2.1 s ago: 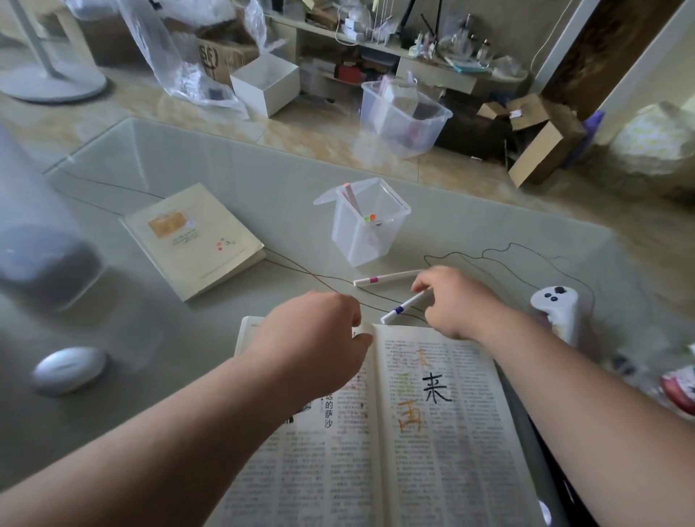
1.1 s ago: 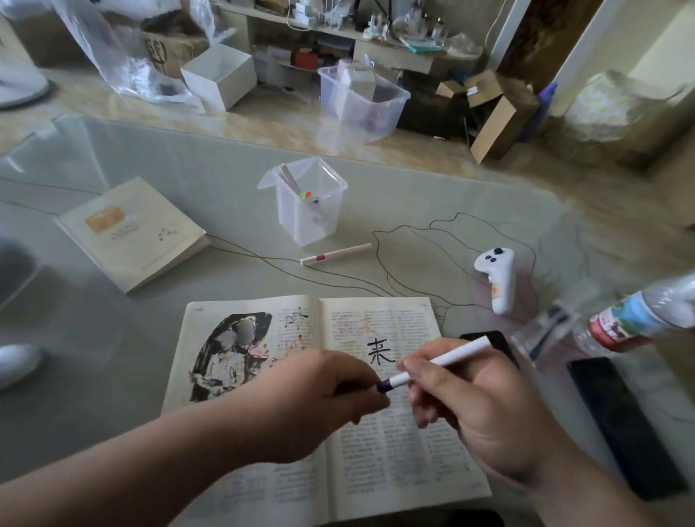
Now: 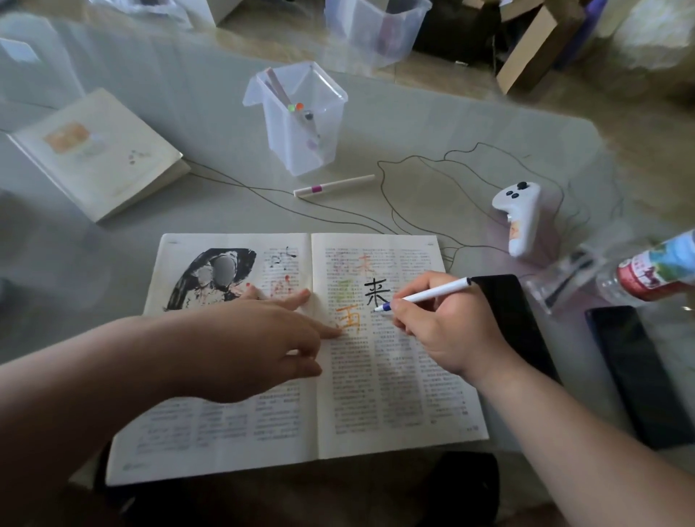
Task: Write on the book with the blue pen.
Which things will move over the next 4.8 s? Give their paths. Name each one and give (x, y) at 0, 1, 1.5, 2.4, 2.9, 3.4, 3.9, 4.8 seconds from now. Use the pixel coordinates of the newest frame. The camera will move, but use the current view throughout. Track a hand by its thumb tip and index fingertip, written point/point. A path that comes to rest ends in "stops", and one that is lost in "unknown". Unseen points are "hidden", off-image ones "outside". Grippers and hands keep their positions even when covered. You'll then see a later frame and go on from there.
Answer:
white pen with blue band: (426, 294) (416, 310) (428, 295) (430, 304) (441, 306) (444, 276) (421, 290) (360, 108)
left hand: (325, 370)/(294, 385) (327, 373)/(291, 387) (328, 373)/(291, 389) (327, 372)/(291, 387) (336, 353)/(309, 368) (349, 314)/(344, 328) (364, 312)/(346, 341) (278, 186)/(271, 176)
right hand: (391, 299)/(395, 305) (382, 318)/(390, 326) (395, 299)/(401, 309) (395, 311)/(402, 319) (412, 316)/(425, 326) (404, 287)/(404, 286) (376, 298)/(376, 304) (352, 76)/(352, 76)

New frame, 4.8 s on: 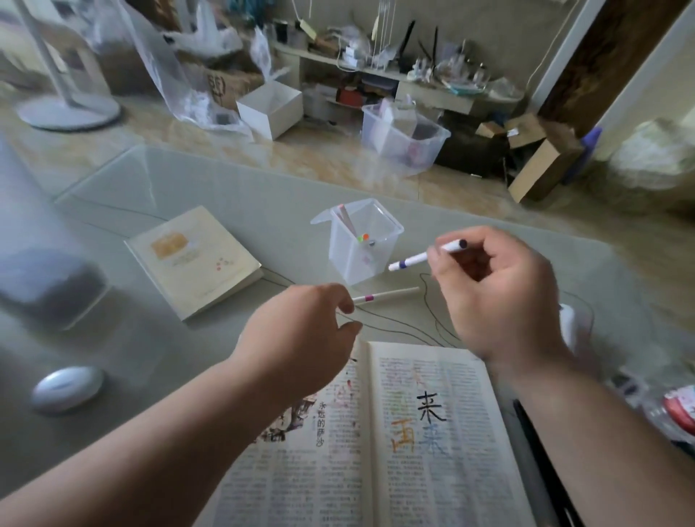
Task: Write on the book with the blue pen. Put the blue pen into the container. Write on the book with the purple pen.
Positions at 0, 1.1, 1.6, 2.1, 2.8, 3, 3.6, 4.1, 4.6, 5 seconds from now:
white pen with blue band: (428, 255) (354, 218) stops
white pen with purple band: (386, 294) (403, 319) (534, 411) (690, 380) (524, 427) (544, 417) (529, 424) (525, 434) (525, 427) (513, 436)
black smartphone: (548, 467) (548, 467) (548, 467) (548, 467) (569, 454) (611, 454) stops
left hand: (360, 316)/(352, 304) (363, 348)/(357, 328) (476, 412)/(473, 435) (448, 410)/(425, 430) (431, 436)/(399, 446) stops
right hand: (436, 249)/(437, 250) (423, 337)/(426, 343) (539, 398)/(543, 406) (632, 354)/(627, 376) (487, 429)/(491, 434) (503, 419)/(510, 424) (487, 427)/(503, 438) (489, 440)/(503, 451) (484, 427)/(497, 439) (475, 436)/(488, 448)

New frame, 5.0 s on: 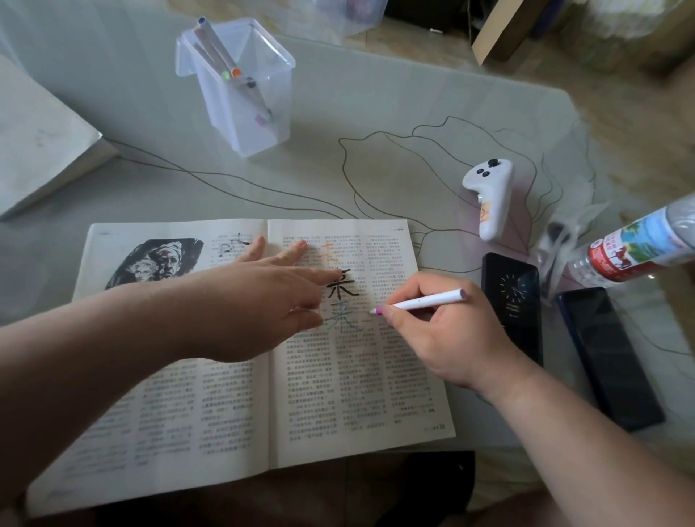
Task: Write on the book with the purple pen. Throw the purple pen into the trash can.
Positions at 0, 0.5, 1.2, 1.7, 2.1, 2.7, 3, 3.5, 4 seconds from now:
white pen with purple band: (419, 302) (418, 310) (438, 301) (477, 222) (447, 242) (353, 270) (333, 258) outside hidden
left hand: (326, 318)/(295, 334) (327, 318)/(294, 333) (323, 315)/(298, 328) (372, 260)/(365, 276) (377, 262)/(357, 285) (342, 311)/(313, 332) (322, 309)/(302, 315) outside/(655, 356) unknown
right hand: (382, 308)/(393, 318) (380, 322)/(395, 333) (412, 318)/(426, 325) (422, 246)/(418, 239) (406, 255)/(392, 259) (325, 273)/(333, 281) (315, 260)/(321, 278) outside unknown

